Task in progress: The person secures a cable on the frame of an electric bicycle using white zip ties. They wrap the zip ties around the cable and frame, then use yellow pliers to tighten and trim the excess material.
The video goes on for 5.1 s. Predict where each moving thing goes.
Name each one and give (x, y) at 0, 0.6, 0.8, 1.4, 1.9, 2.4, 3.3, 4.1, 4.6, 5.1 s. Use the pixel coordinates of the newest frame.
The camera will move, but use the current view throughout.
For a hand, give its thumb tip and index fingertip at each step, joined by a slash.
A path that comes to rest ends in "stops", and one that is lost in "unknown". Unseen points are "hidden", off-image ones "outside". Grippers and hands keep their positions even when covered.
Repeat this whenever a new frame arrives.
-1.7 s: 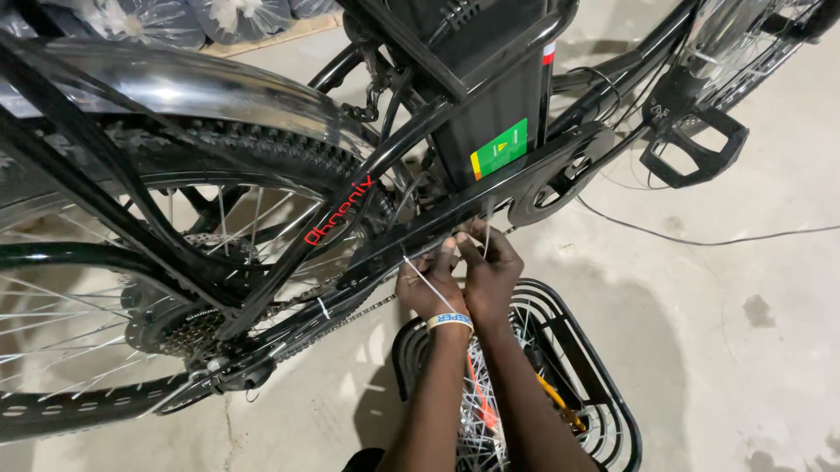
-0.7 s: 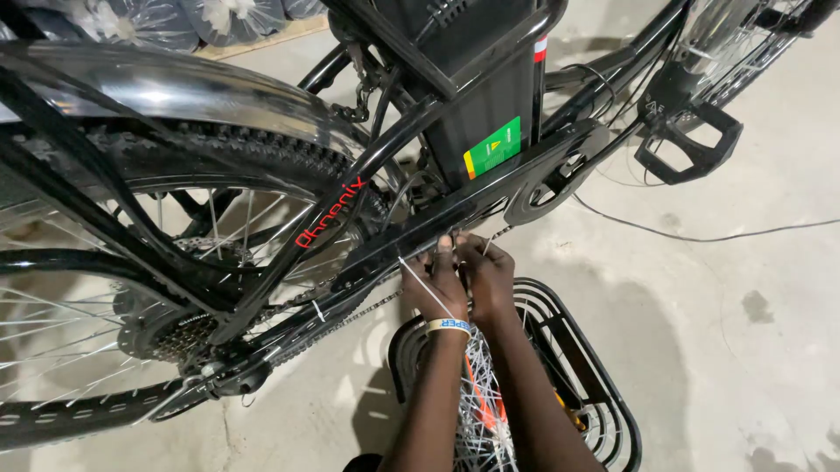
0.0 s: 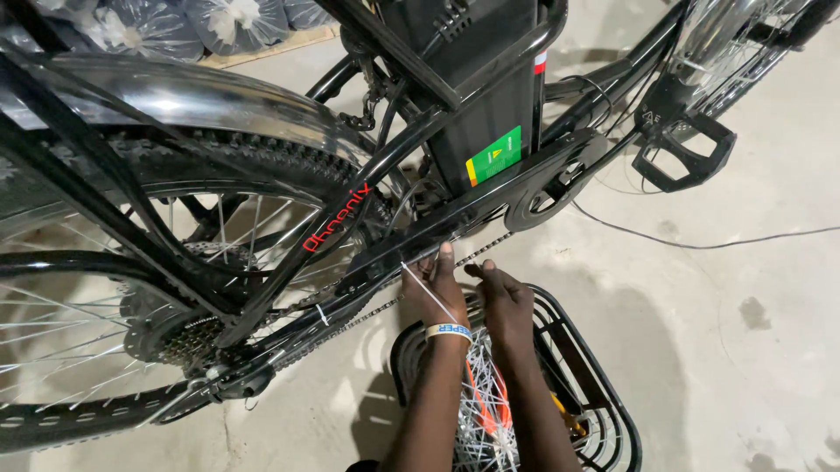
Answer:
white zip tie: (470, 258) (460, 257) (457, 256) (459, 262) (457, 257) (455, 256) (459, 241) (458, 245) stops
left hand: (444, 250)/(431, 262) (438, 259)/(432, 269) (448, 260)/(440, 262) (445, 254)/(435, 264) (438, 258)/(444, 269) (441, 249)/(453, 270) (446, 248)/(445, 266) (460, 263)/(457, 253) stops
right hand: (482, 259)/(466, 264) (477, 274)/(478, 289) (487, 277)/(482, 292) (474, 282)/(473, 297) (472, 278)/(468, 287) (466, 267)/(463, 277) (454, 242)/(458, 235) (467, 231)/(467, 228) (472, 263)/(476, 259) (478, 274)/(493, 264)

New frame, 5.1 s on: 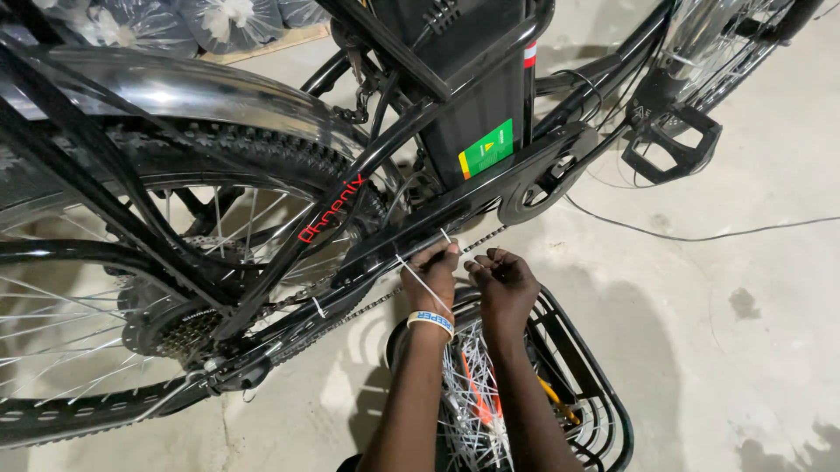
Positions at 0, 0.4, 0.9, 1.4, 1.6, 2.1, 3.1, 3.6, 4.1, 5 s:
left hand: (457, 249)/(455, 241) (467, 247)/(464, 240) (468, 249)/(463, 239) (470, 248)/(465, 242) (466, 249)/(463, 241) (465, 251)/(462, 243) (467, 246)/(458, 245) (467, 251)/(456, 256) (460, 244)/(446, 253) (456, 227)/(441, 235)
right hand: (473, 265)/(488, 255) (471, 264)/(490, 253) (473, 261)/(491, 251) (467, 256)/(485, 253) (463, 257)/(483, 253) (462, 257)/(480, 255) (464, 256)/(482, 247) (473, 257)/(492, 257) (468, 246)/(488, 227) (483, 256)/(476, 222)

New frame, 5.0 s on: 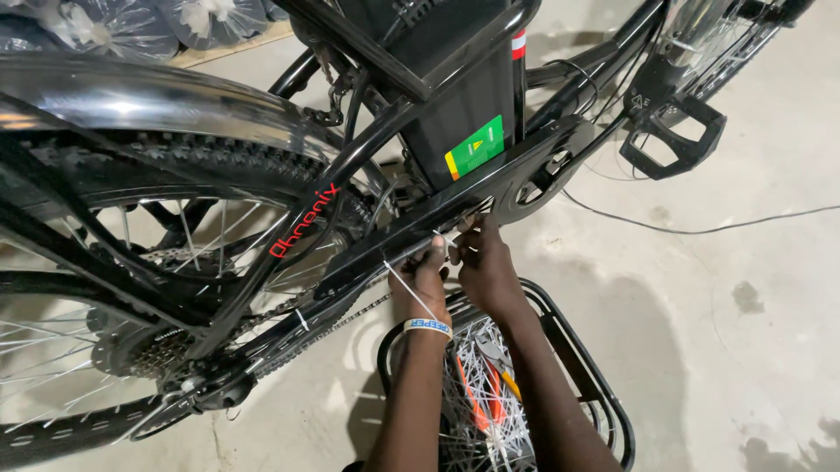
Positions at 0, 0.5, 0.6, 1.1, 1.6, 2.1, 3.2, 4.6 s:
left hand: (443, 234)/(428, 241) (442, 241)/(436, 247) (441, 239)/(434, 244) (445, 238)/(437, 249) (443, 240)/(432, 250) (424, 249)/(426, 260) (419, 247)/(428, 252) (410, 249)/(429, 250)
right hand: (473, 263)/(464, 227) (478, 259)/(466, 225) (477, 264)/(464, 227) (468, 268)/(466, 239) (476, 281)/(480, 259) (470, 231)/(466, 237) (477, 201)/(464, 234) (500, 237)/(494, 267)

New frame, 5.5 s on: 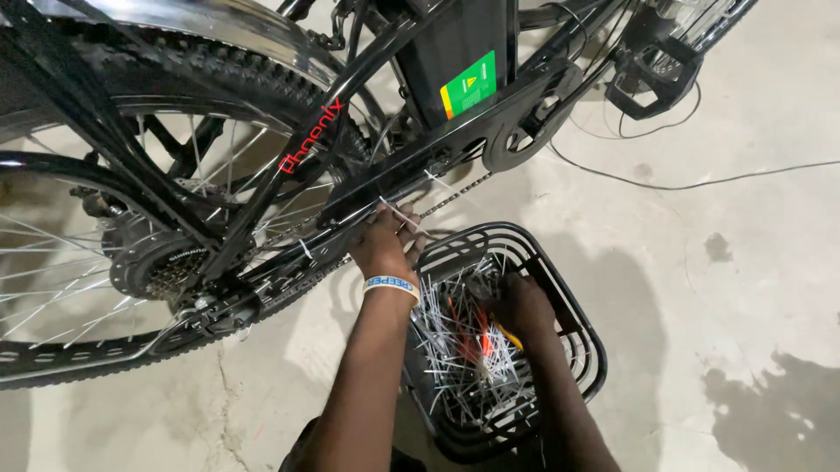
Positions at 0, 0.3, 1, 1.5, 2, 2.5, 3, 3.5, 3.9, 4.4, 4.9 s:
yellow-handled pliers: (505, 330) (498, 314) (511, 251) (471, 222) (442, 257) (415, 269) (415, 264) (416, 259) (418, 252) stops
left hand: (384, 209)/(391, 211) (409, 227)/(402, 218) (482, 255)/(471, 245) (466, 222)/(474, 231) (442, 248)/(448, 256) (393, 220)/(390, 226) (405, 236)/(399, 225) (401, 233)/(393, 226) (404, 233)/(396, 222) stops
right hand: (492, 302)/(502, 285) (492, 325)/(529, 309) (521, 281)/(511, 258) (456, 257)/(447, 251) (437, 254)/(425, 245) (429, 286)/(420, 279) (427, 280)/(415, 267) (430, 268)/(421, 266) (430, 266)/(427, 268) (414, 249)/(417, 259) (415, 246)/(416, 261)

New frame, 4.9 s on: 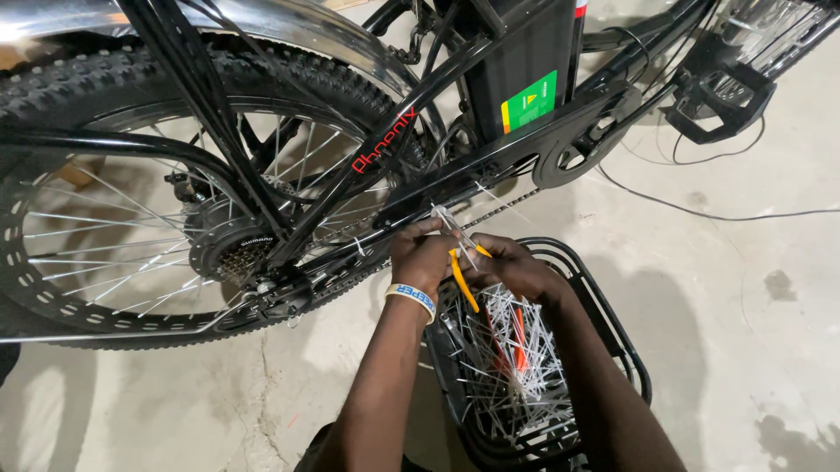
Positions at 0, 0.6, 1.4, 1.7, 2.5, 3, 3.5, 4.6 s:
yellow-handled pliers: (465, 254) (477, 260) (498, 250) (489, 252) (485, 250) (480, 253) (492, 290) (554, 313)
white zip tie: (445, 223) (433, 208) stops
left hand: (459, 236)/(448, 223) (454, 243)/(449, 232) (491, 261)/(487, 248) (479, 257)/(476, 244) (476, 247)/(469, 237) (471, 241)/(464, 243) (465, 245)/(458, 238) (516, 281)/(498, 296)
right hand: (464, 251)/(464, 265) (469, 258)/(472, 272) (504, 252)/(497, 248) (495, 250)/(482, 244) (487, 241)/(475, 232) (465, 231)/(464, 241) (470, 282)/(479, 285) (545, 325)/(550, 307)

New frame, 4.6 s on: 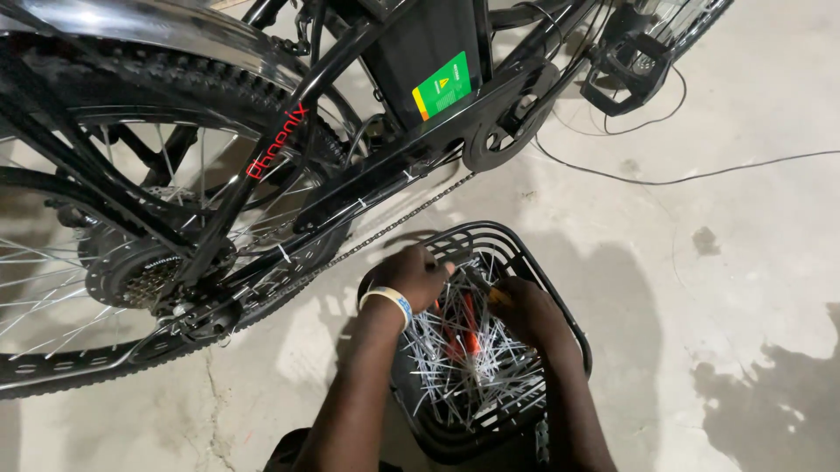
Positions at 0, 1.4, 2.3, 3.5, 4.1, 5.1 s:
yellow-handled pliers: (497, 295) outside stops
left hand: (448, 270)/(435, 287) (403, 348)/(389, 353) unknown
right hand: (487, 308)/(492, 289) (505, 245)/(532, 257) unknown

